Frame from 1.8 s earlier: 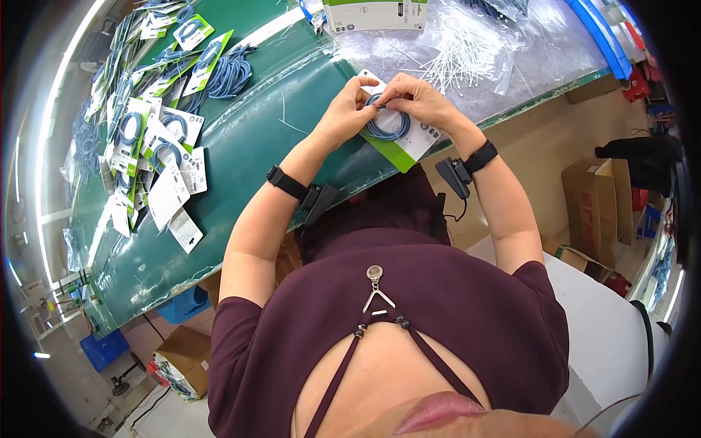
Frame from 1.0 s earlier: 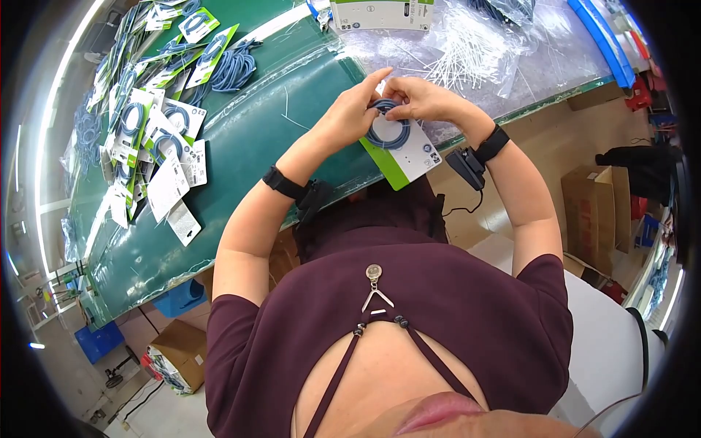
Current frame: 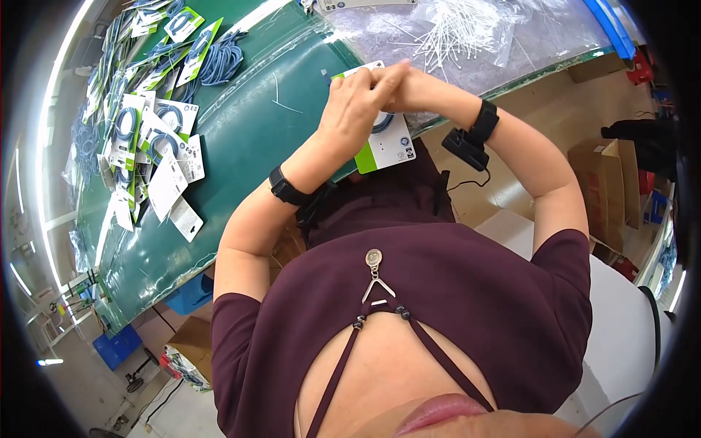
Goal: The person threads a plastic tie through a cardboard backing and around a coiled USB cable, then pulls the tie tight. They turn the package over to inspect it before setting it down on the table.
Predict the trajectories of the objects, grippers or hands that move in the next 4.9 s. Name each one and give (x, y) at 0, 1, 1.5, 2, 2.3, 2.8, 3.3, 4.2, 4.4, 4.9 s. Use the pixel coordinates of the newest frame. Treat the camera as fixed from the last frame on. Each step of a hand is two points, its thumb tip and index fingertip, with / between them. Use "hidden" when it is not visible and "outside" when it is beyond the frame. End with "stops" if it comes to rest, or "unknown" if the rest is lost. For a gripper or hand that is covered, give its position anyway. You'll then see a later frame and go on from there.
white and green cardboard backing: (376, 120) (370, 129) (370, 135) (365, 138) (362, 134) (374, 103) (371, 84) (388, 101) (390, 98) (397, 104)
coiled blue USB cable: (375, 113) (367, 122) (364, 129) (359, 125) (359, 125) (373, 104) (378, 80) (388, 104) (393, 104) (402, 108)
left hand: (366, 97)/(405, 65) (363, 114)/(365, 107) (372, 121)/(366, 110) (365, 109)/(359, 111) (371, 112)/(358, 110) (360, 86)/(348, 74) (350, 101)/(351, 85) (367, 110)/(375, 104) (373, 111)/(378, 101) (382, 117)/(383, 108)
right hand: (378, 106)/(369, 89) (379, 104)/(377, 98) (382, 105)/(376, 102) (382, 104)/(377, 101) (384, 105)/(378, 98) (388, 95)/(388, 64) (399, 71)/(391, 40) (389, 127)/(366, 95) (396, 127)/(379, 90) (405, 133)/(387, 113)

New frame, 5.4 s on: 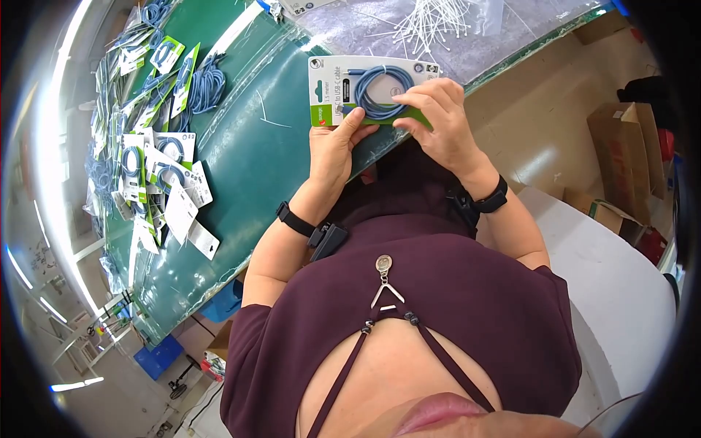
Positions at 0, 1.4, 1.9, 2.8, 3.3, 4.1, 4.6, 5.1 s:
white and green cardboard backing: (373, 92) (372, 88) (365, 87) (355, 84) (355, 87) (368, 88) (365, 87) (362, 91)
coiled blue USB cable: (383, 92) (388, 81) (382, 87) (369, 84) (371, 83) (376, 84) (374, 86) (366, 89)
left hand: (362, 112)/(361, 104) (373, 115)/(365, 101) (366, 108)/(363, 96) (351, 104)/(351, 90) (351, 104)/(351, 90) (349, 103)/(350, 89) (350, 106)/(348, 91) (356, 110)/(355, 94)
right hand: (403, 123)/(397, 98) (380, 97)/(384, 61) (358, 80)/(358, 62) (376, 92)/(373, 62) (387, 105)/(367, 68) (437, 69)/(435, 43) (389, 112)/(374, 92) (359, 100)/(352, 89)

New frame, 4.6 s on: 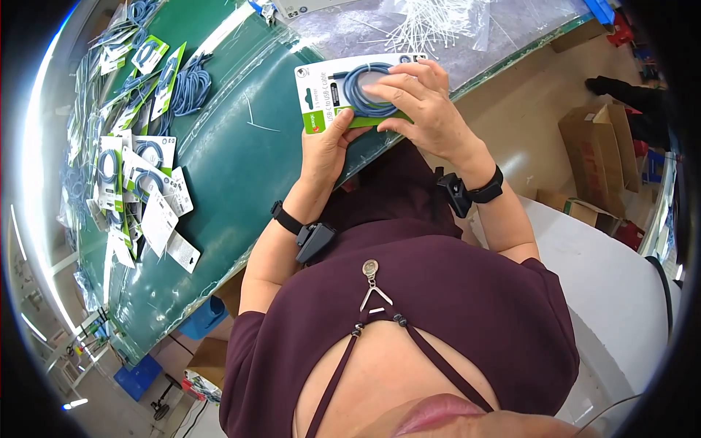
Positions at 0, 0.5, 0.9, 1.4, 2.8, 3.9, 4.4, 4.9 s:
white and green cardboard backing: (363, 91) (359, 94) (361, 95) (356, 93) (307, 57) (259, 51) (268, 49) (332, 44)
coiled blue USB cable: (371, 90) (363, 93) (375, 95) (373, 87) (305, 55) hidden hidden (333, 44)
white plastic zip tie: hidden hidden hidden hidden (386, 63) (304, 90) (309, 89) (369, 89)
left hand: (346, 109)/(343, 94) (351, 113)/(350, 98) (356, 114)/(353, 100) (348, 110)/(344, 94) (287, 88)/(291, 84) (278, 87)/(281, 87) (282, 90)/(286, 88) (309, 76)/(323, 68)
right hand: (387, 115)/(375, 94) (356, 103)/(351, 91) (364, 104)/(362, 88) (380, 115)/(376, 101) (401, 70)/(407, 68) (343, 85)/(341, 79) (339, 85)/(337, 79) (359, 72)/(359, 55)

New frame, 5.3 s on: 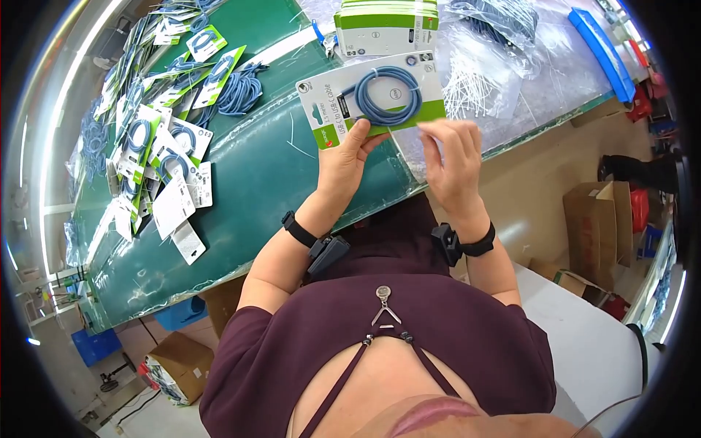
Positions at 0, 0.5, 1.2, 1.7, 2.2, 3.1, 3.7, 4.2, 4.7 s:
white and green cardboard backing: (373, 99) (380, 109) (378, 91) (377, 102) (381, 108) (373, 108) (384, 125) (415, 155) (422, 174)
coiled blue USB cable: (387, 96) (394, 111) (395, 92) (396, 100) (397, 107) (386, 108) (401, 120) hidden hidden
white plastic zip tie: (416, 125) (390, 125) (393, 133) (389, 116) (391, 126) (395, 126) (392, 134) (431, 87) (456, 118)
left hand: (364, 121)/(359, 105) (370, 132)/(367, 113) (368, 120)/(363, 98) (370, 126)/(366, 109) (373, 132)/(369, 115) (365, 131)/(363, 119) (372, 146)/(369, 130) (391, 164)/(387, 142) (391, 176)/(389, 146)
right hand: (426, 137)/(430, 125) (404, 145)/(394, 136) (407, 147)/(402, 141) (394, 118)/(394, 110) (392, 123)/(404, 124) (406, 122)/(410, 107) (410, 153)/(404, 147) (397, 168)/(392, 157) (392, 184)/(386, 174)

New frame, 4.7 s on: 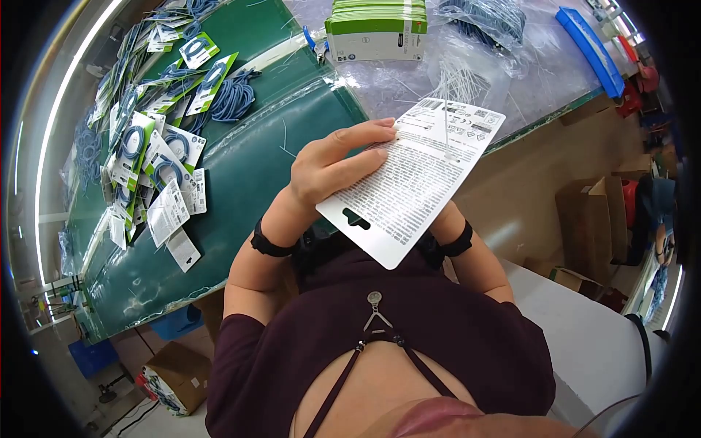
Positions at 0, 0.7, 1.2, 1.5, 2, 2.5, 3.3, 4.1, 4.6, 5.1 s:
white and green cardboard backing: (414, 172) (391, 123) (375, 108) (380, 113) (384, 122) (426, 172) (377, 123) (403, 166) (363, 148) (353, 125)
coiled blue USB cable: hidden (412, 127) (395, 110) (398, 114) (403, 121) (403, 121) (403, 122) (390, 132) (382, 138) (376, 123)
white plastic zip tie: (446, 118) (416, 98) (400, 128) (402, 134) (400, 135) (438, 130) (388, 133) (394, 99) (389, 141) (377, 139)
left hand: (383, 175)/(381, 146) (377, 154)/(374, 130) (365, 130)/(351, 103) (364, 138)/(354, 118) (367, 145)/(360, 124) (387, 169)/(391, 160) (365, 150)/(359, 129) (376, 162)/(373, 151) (355, 157)/(353, 140) (346, 151)/(340, 131)
right hand: (384, 185)/(378, 175) (416, 173)/(421, 168) (421, 143)/(420, 134) (418, 146)/(417, 138) (417, 150)/(415, 140) (413, 163)/(424, 141) (409, 155)/(405, 153) (405, 166)/(412, 157) (402, 157)/(402, 145) (396, 152)/(396, 143)

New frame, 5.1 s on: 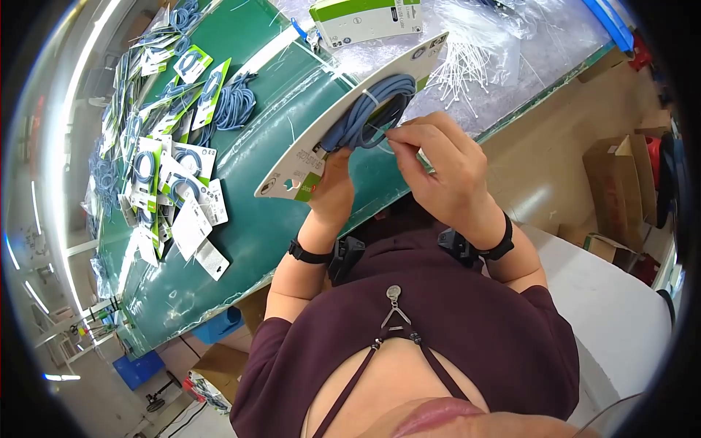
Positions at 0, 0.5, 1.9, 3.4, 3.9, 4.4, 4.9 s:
white and green cardboard backing: (350, 118) (391, 152) (367, 105) (370, 109) (376, 116) (391, 125) (393, 132)
coiled blue USB cable: (376, 112) hidden (378, 103) (391, 114) (397, 124) (406, 136) (408, 147)
white plastic zip tie: (378, 130) (417, 157) (383, 131) hidden (389, 144) (395, 154) (398, 166)
left hand: (349, 147)/(337, 127) (363, 153)/(352, 137) (352, 133)/(359, 113) (384, 133)/(381, 124) (377, 140)/(376, 129) (386, 146)/(381, 131) (388, 152)/(383, 136)
right hand: (402, 142)/(399, 133) (397, 148)/(397, 137) (405, 113)/(411, 76) (392, 148)/(379, 88) (413, 93)/(420, 53) (375, 123)/(372, 108) (384, 126)/(374, 115)

